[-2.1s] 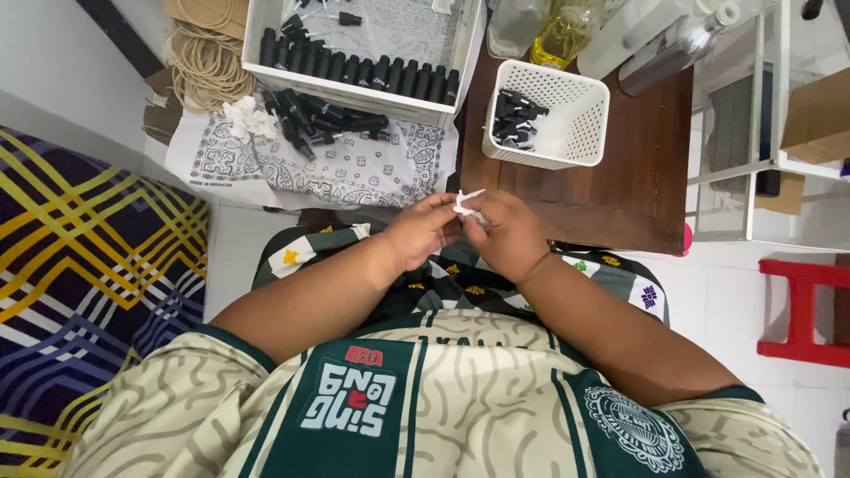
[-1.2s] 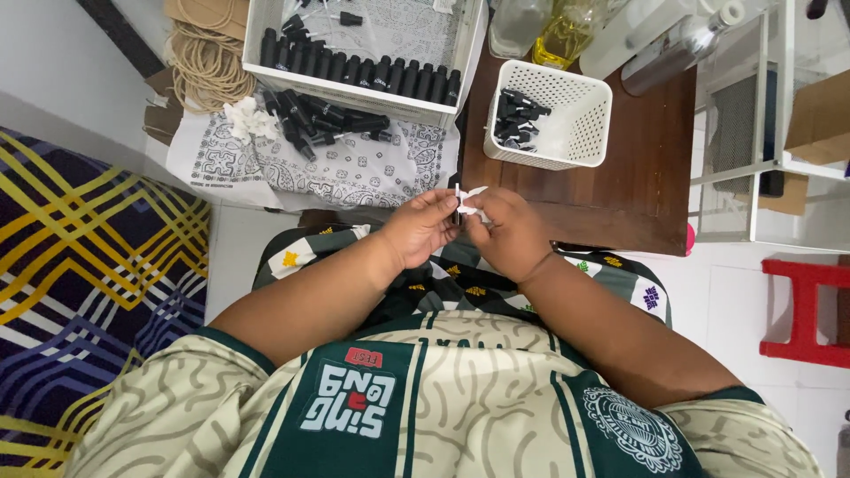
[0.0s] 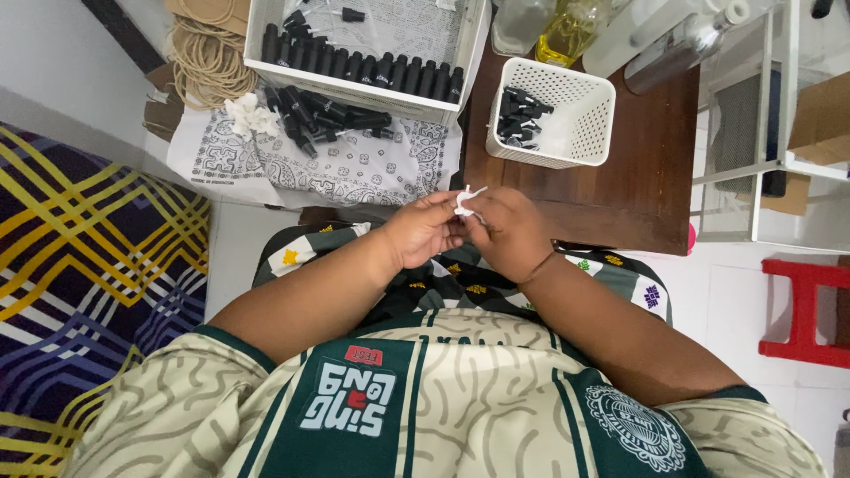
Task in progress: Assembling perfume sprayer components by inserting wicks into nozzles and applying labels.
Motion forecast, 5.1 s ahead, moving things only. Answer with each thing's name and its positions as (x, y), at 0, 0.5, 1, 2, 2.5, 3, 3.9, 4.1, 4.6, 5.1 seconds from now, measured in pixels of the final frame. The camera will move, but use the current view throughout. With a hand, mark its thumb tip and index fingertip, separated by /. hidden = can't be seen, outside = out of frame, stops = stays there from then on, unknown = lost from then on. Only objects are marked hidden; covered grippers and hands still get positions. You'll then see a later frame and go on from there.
crumpled white tissue: (466, 203) (475, 194) (564, 195) (574, 188) (571, 188) (558, 184) (554, 191) (557, 192) (573, 227) (568, 270)
black sprayer nozzle with short stem: (459, 213) (457, 212) (434, 203) (452, 128) (463, 85) stops
black sprayer nozzle with long tube: hidden hidden hidden hidden hidden hidden (288, 147) (291, 148) (520, 246) (548, 286)
left hand: (462, 202)/(468, 198) (457, 204)/(461, 196) (430, 199)/(435, 191) (506, 122)/(505, 115) (418, 73)/(408, 75) (285, 158)/(259, 144) (303, 149)/(293, 147) (279, 144)/(289, 135) (527, 237)/(531, 249) (546, 284)/(544, 303)
right hand: (468, 217)/(460, 204) (477, 209)/(473, 197) (567, 187)/(568, 189) (578, 180)/(579, 181) (577, 180)/(578, 182) (562, 176)/(568, 176) (560, 184)/(564, 184) (564, 186)/(568, 185) (586, 240)/(578, 207) (569, 270)/(566, 252)

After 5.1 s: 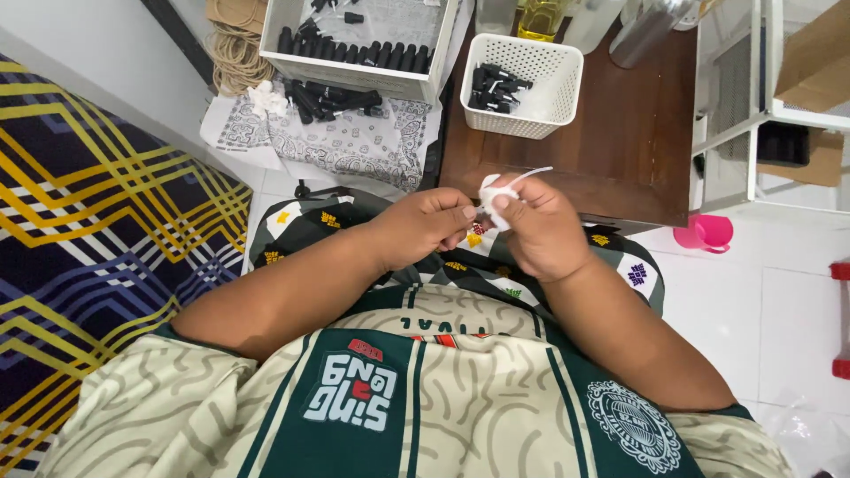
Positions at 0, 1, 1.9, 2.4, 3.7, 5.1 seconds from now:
crumpled white tissue: (495, 199) (471, 248) (487, 232) (476, 234) (501, 216) (494, 219)
black sprayer nozzle with long tube: (473, 211) (470, 211) (467, 220) (454, 219) (466, 205) (461, 203)
small clear plastic cap: hidden hidden (459, 239) hidden (481, 207) (482, 211)
left hand: (470, 208)/(470, 227) (459, 190)/(468, 181) (469, 195)/(469, 210) (464, 204)/(450, 209) (462, 187)/(466, 183) (465, 217)/(477, 188)
right hand: (494, 197)/(495, 183) (468, 223)/(471, 239) (458, 236)/(482, 243) (456, 235)/(473, 227) (464, 218)/(474, 196) (465, 219)/(473, 211)

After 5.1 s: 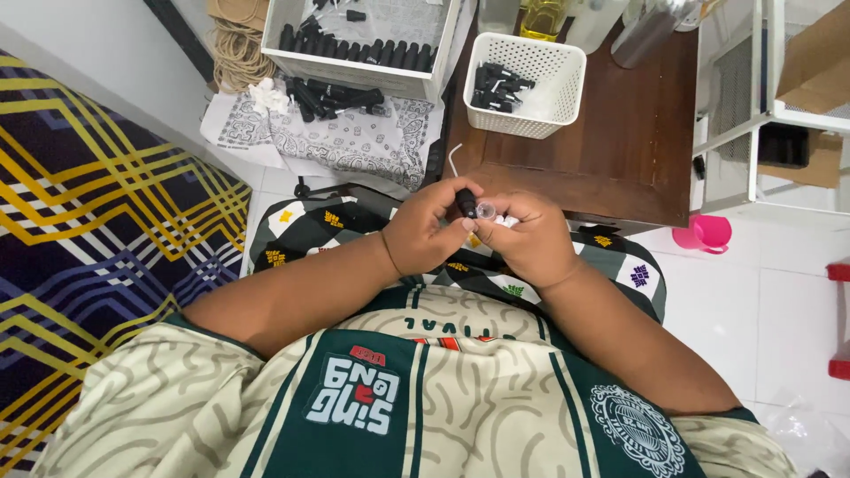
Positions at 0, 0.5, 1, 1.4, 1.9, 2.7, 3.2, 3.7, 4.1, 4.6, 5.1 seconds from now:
black sprayer nozzle with long tube: (466, 203) (465, 202) (461, 201) (450, 197) (406, 173) (366, 151) (370, 145) stops
small clear plastic cap: (486, 211) (485, 210) (482, 213) (477, 222) (485, 212) (494, 198) (493, 201) (484, 206) (466, 180) (448, 188) (439, 184)
left hand: (469, 217)/(481, 188) (471, 216)/(481, 190) (462, 216)/(475, 182) (452, 209)/(464, 187) (416, 175)/(428, 171) (377, 161)/(364, 144) (377, 147)/(379, 169) (477, 213)/(477, 182) (465, 176)/(475, 177) (481, 203)/(465, 186) (477, 204)/(455, 186)
right hand: (469, 219)/(477, 211) (469, 218)/(478, 211) (468, 222)/(476, 208) (465, 231)/(472, 204) (471, 224)/(478, 195) (481, 212)/(487, 188) (479, 212)/(483, 189) (473, 217)/(478, 191) (498, 200)/(506, 177) (483, 217)/(495, 193) (474, 216)/(478, 193)

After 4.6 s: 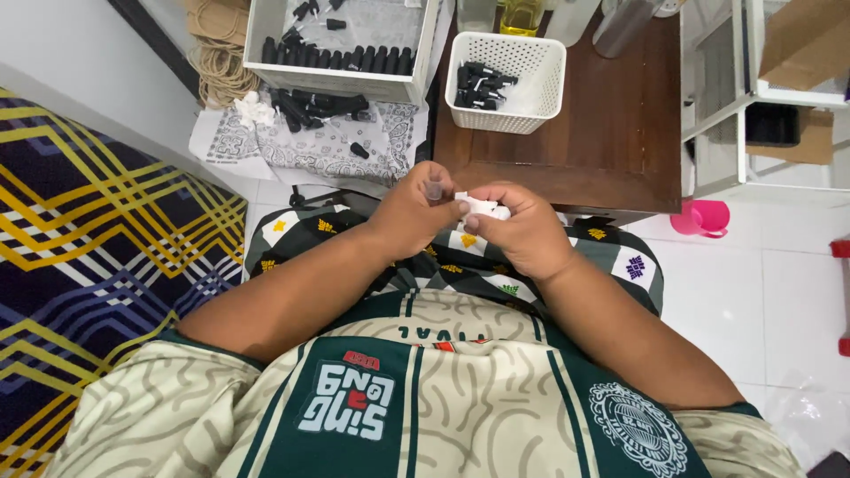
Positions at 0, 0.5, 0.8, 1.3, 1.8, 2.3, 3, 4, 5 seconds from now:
crumpled white tissue: (483, 207) (472, 208) (474, 212) (464, 223) (469, 213) (474, 208) (466, 209) (459, 211) (466, 220)
small clear plastic cap: (433, 191) (424, 189) (427, 194) (424, 193) (450, 212) (450, 207) (447, 204) (447, 210) (454, 218)
left hand: (467, 204)/(450, 189) (462, 206)/(439, 189) (462, 213)/(444, 198) (455, 215)/(438, 201) (456, 215)/(458, 214) (450, 220)/(448, 199) (454, 216)/(453, 187) (452, 215)/(455, 195) (464, 223)/(468, 212)
right hand: (468, 219)/(480, 194) (460, 218)/(462, 195) (467, 217)/(466, 204) (458, 223)/(450, 203) (466, 214)/(459, 210) (476, 212)/(468, 188) (469, 207)/(470, 202) (465, 218)/(468, 206) (468, 224)/(470, 214)

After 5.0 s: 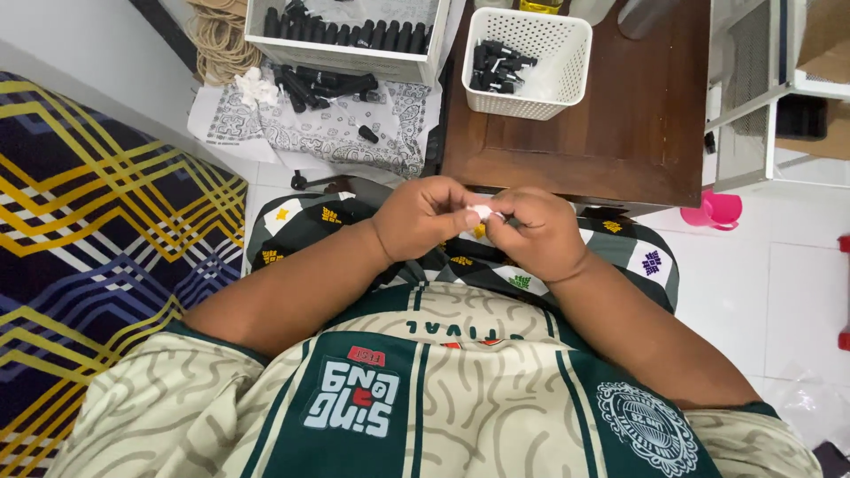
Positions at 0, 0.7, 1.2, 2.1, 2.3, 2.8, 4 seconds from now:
crumpled white tissue: (482, 212) (480, 209) (481, 203) (486, 210) (473, 211) (487, 225) (527, 169)
small clear plastic cap: (470, 210) (468, 201) (468, 199) (473, 209) (462, 208) hidden (492, 118)
left hand: (480, 216)/(484, 204) (467, 185)/(473, 193) (486, 224)/(479, 157) (474, 207)/(471, 209) (485, 217)/(482, 203) (473, 200)/(467, 214) (500, 120)/(498, 111)
right hand: (483, 216)/(486, 206) (483, 212)/(487, 206) (493, 208)/(495, 213) (485, 216)/(481, 214) (485, 209)/(481, 211) (481, 215)/(480, 219) (532, 169)/(529, 159)

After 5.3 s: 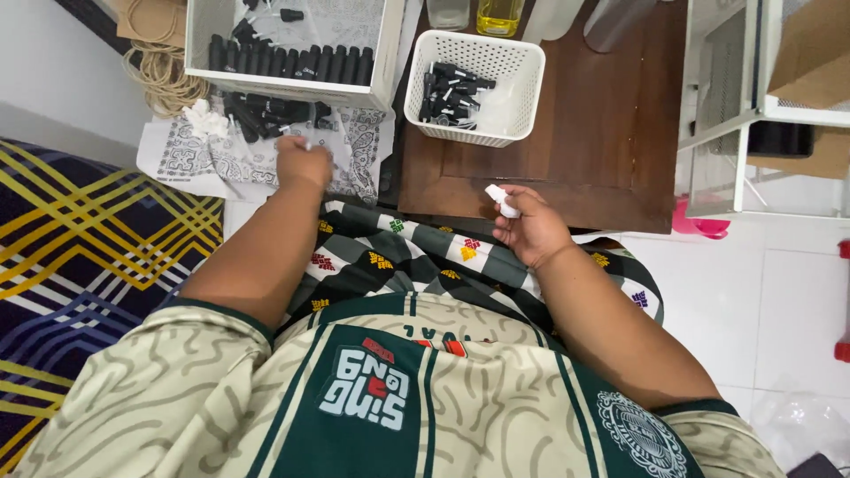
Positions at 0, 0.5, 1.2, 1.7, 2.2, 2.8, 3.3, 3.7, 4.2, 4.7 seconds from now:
crumpled white tissue: (502, 200) (471, 208) (453, 233) (438, 255) (458, 249) (456, 244) (446, 282) (436, 291) (439, 284) (437, 292)
black sprayer nozzle with long tube: (308, 147) (393, 201) (419, 257) (412, 270) (405, 273) (357, 247) (391, 284) (399, 287) (406, 284) (412, 297)
left hand: (323, 153)/(310, 148) (401, 197)/(407, 194) (426, 245)/(428, 250) (428, 264)/(425, 272) (416, 273)/(415, 280) (361, 215)/(369, 208) (395, 237)/(398, 239) (409, 245)/(416, 255) (417, 259)/(428, 243) (427, 264)/(432, 270)
right hand: (507, 201)/(503, 188) (475, 216)/(473, 192) (457, 241)/(457, 210) (437, 262)/(434, 252) (461, 251)/(458, 244) (465, 241)/(461, 225) (410, 307)/(433, 253) (401, 306)/(416, 250) (405, 295)/(420, 247) (400, 304)/(403, 261)

